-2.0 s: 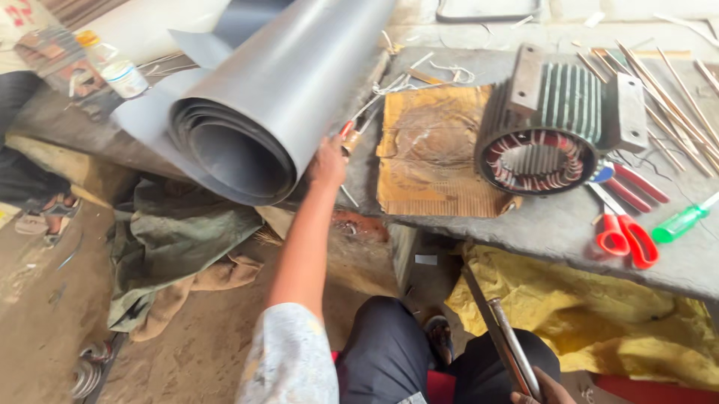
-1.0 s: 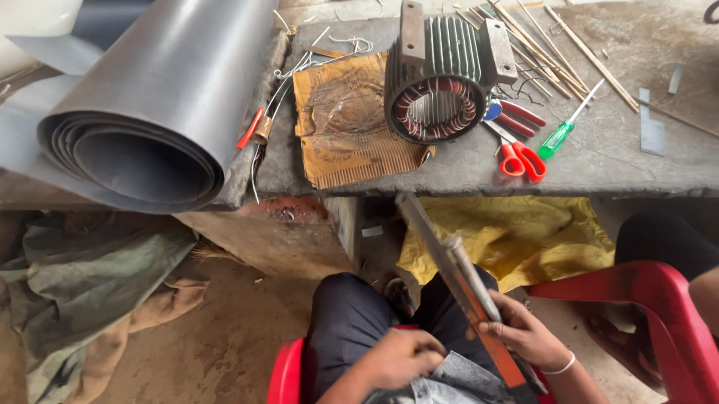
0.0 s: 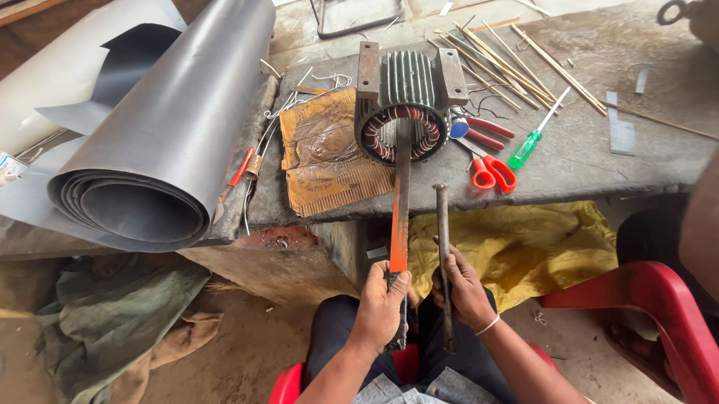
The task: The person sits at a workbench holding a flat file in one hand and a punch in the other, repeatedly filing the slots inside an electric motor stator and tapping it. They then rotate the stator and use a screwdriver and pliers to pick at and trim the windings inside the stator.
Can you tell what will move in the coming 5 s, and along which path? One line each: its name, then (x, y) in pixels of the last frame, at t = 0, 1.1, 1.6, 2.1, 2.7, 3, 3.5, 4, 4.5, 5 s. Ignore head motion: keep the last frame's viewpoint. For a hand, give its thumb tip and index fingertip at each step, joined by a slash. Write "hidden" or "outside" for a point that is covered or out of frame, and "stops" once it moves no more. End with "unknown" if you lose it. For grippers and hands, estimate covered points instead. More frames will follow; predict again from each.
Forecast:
flat file with orange band and black handle: (400, 233) (393, 224) (401, 217) (394, 221) (390, 230) (387, 236) (388, 216) (401, 221) stops
steel rod punch: (445, 265) (445, 255) (425, 229) (423, 238) (435, 233) (427, 242) (423, 240) (442, 235) (452, 231) (462, 232)
left hand: (405, 272)/(404, 269) (398, 257)/(397, 246) (404, 246)/(409, 240) (393, 254)/(399, 245) (385, 270)/(393, 260) (381, 275)/(389, 266) (385, 237)/(394, 228) (402, 249)/(410, 241) (399, 249)/(409, 242) (393, 249)/(405, 248)
right hand: (449, 260)/(435, 245) (448, 261)/(434, 272) (433, 232)/(425, 245) (431, 235)/(424, 246) (434, 241)/(424, 249) (424, 241)/(421, 255) (425, 243)/(420, 252) (441, 237)/(432, 248) stops

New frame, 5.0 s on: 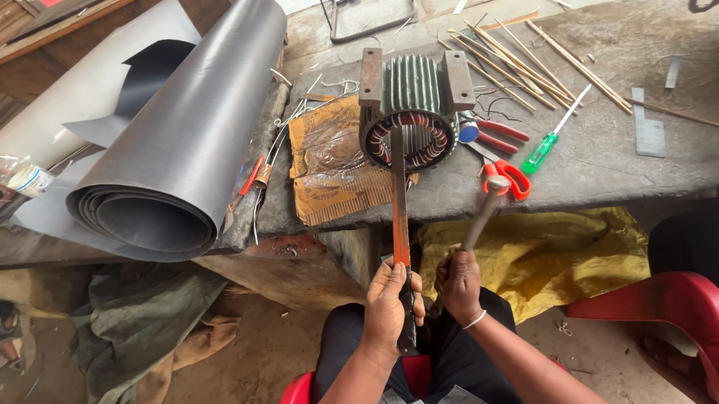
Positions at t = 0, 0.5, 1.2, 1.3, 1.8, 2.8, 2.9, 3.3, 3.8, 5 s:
flat file with orange band and black handle: (401, 238) (394, 242) (412, 236) (411, 236) (413, 253) (427, 269) (427, 269) (427, 268) (431, 269) (406, 265)
steel rod punch: (469, 245) (441, 244) (459, 237) (458, 237) (459, 239) (446, 255) (446, 254) (447, 253) (452, 252) (445, 256)
left hand: (397, 264)/(410, 263) (387, 277)/(401, 274) (410, 262)/(420, 263) (410, 262)/(421, 262) (410, 290)/(423, 290) (393, 169)/(390, 168) (394, 168)/(391, 170) (390, 168)/(387, 165) (392, 163)/(388, 164) (403, 297)/(410, 294)
right hand: (450, 253)/(443, 261) (438, 248)/(435, 262) (458, 240)/(450, 253) (457, 240)/(449, 253) (453, 243)/(441, 238) (421, 279)/(429, 244) (421, 278)/(428, 243) (421, 277)/(428, 242) (431, 266)/(431, 245) (451, 255)/(427, 249)

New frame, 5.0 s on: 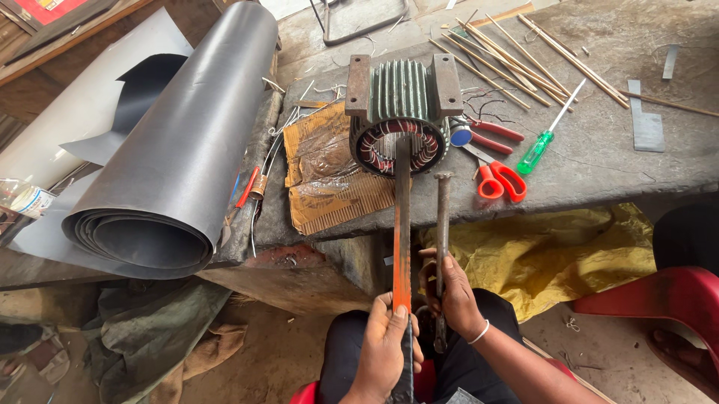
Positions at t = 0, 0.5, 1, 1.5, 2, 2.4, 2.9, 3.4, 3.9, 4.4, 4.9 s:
flat file with orange band and black handle: (402, 272) (403, 257) (401, 250) (404, 246) (401, 264) (399, 261) (403, 236) (431, 266) (440, 271) stops
steel rod punch: (442, 260) (446, 239) (446, 241) (442, 243) (436, 247) (440, 248) (444, 251) (451, 251) stops
left hand: (399, 304)/(407, 300) (399, 285)/(410, 280) (394, 275)/(409, 270) (398, 271)/(410, 270) (393, 299)/(407, 290) (390, 295)/(404, 286) (396, 257)/(407, 253) (427, 306)/(442, 305) (389, 168)/(395, 169) (398, 166)/(397, 166) (411, 247)/(399, 250)
right hand: (447, 259)/(423, 253) (441, 252)/(449, 219) (444, 253)/(452, 222) (442, 255)/(445, 225) (442, 254)/(446, 221) (438, 257)/(441, 225) (444, 255)/(447, 224) (434, 271)/(438, 234) (431, 277)/(439, 236) (430, 278)/(437, 239) (443, 259)/(436, 238)

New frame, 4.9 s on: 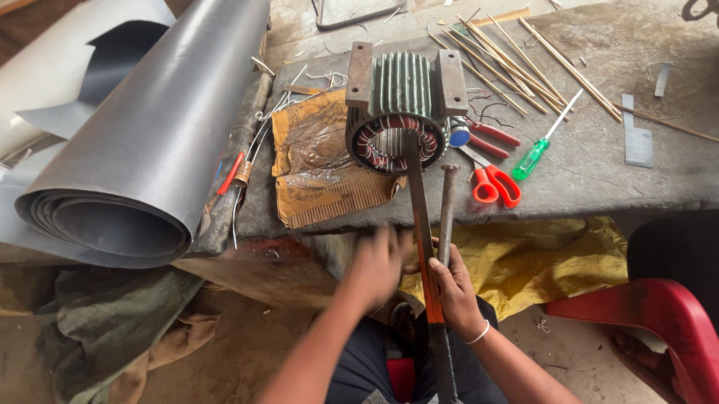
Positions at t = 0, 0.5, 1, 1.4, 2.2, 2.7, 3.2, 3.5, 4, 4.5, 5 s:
flat file with orange band and black handle: (428, 269) (405, 247) (405, 242) (409, 240) (407, 259) (405, 251) (405, 232) (405, 245) (401, 246) (403, 244) (402, 236)
steel rod punch: (444, 251) (440, 250) (451, 237) (456, 234) (470, 224) (460, 235) (453, 236) (458, 250) (464, 250) (453, 244) (447, 242)
left hand: (402, 245)/(388, 247) (406, 277)/(419, 278) (398, 264)/(413, 267) (404, 264)/(417, 270) (399, 295)/(413, 306) (396, 281)/(409, 287) (400, 250)/(410, 259) (403, 272)/(415, 279) (398, 275)/(412, 278) (398, 267)/(412, 276) (397, 260)/(412, 266)
right hand: (432, 259)/(427, 238) (440, 256)/(433, 234) (448, 249)/(455, 213) (459, 239)/(458, 207) (465, 235)/(469, 198) (453, 241)/(453, 209) (448, 240)/(453, 209) (453, 259)/(464, 226) (457, 259)/(474, 227) (445, 255)/(461, 222) (441, 246)/(447, 217)

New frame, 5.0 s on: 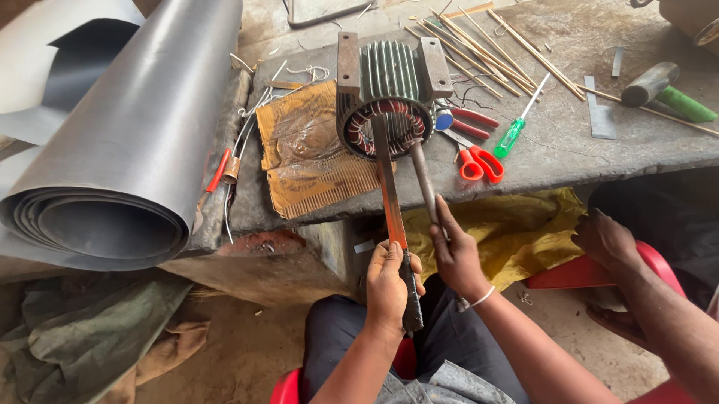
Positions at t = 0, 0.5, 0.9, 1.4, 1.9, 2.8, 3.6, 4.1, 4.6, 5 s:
flat file with orange band and black handle: (393, 220) (390, 222) (361, 291) (299, 223) (295, 191) stops
steel rod punch: (436, 222) (429, 227) (450, 258) (440, 255) (437, 256) stops
left hand: (391, 242)/(406, 247) (389, 246)/(403, 253) (335, 369)/(345, 360) (297, 247)/(291, 237) (360, 169)/(364, 165) (364, 156)/(361, 156) (364, 164)/(364, 155) (355, 145)/(353, 161) (363, 149)/(361, 154) (362, 153)/(356, 147)
right hand: (430, 227)/(434, 198) (429, 233)/(428, 202) (446, 261)/(450, 235) (435, 260)/(442, 231) (431, 259)/(437, 232) stops

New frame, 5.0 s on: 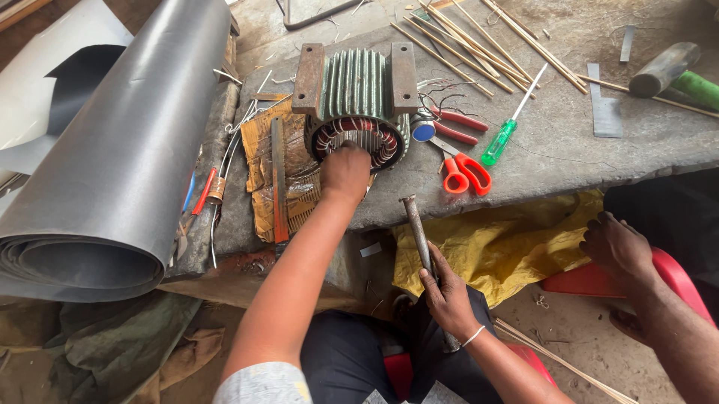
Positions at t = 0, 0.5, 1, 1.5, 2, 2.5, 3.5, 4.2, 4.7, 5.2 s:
flat file with orange band and black handle: (280, 208) (280, 208) (280, 208) (280, 208) (280, 208) (280, 208) (280, 208) (279, 191) (269, 267) (327, 283)
left hand: (353, 160)/(346, 154) (334, 167)/(299, 153) (348, 152)/(307, 152) (347, 157)/(310, 146) (349, 156)/(313, 147) (350, 152)/(308, 148) (347, 153)/(305, 150) (315, 204)/(284, 196) (290, 306)/(280, 291) (319, 343)/(326, 331)

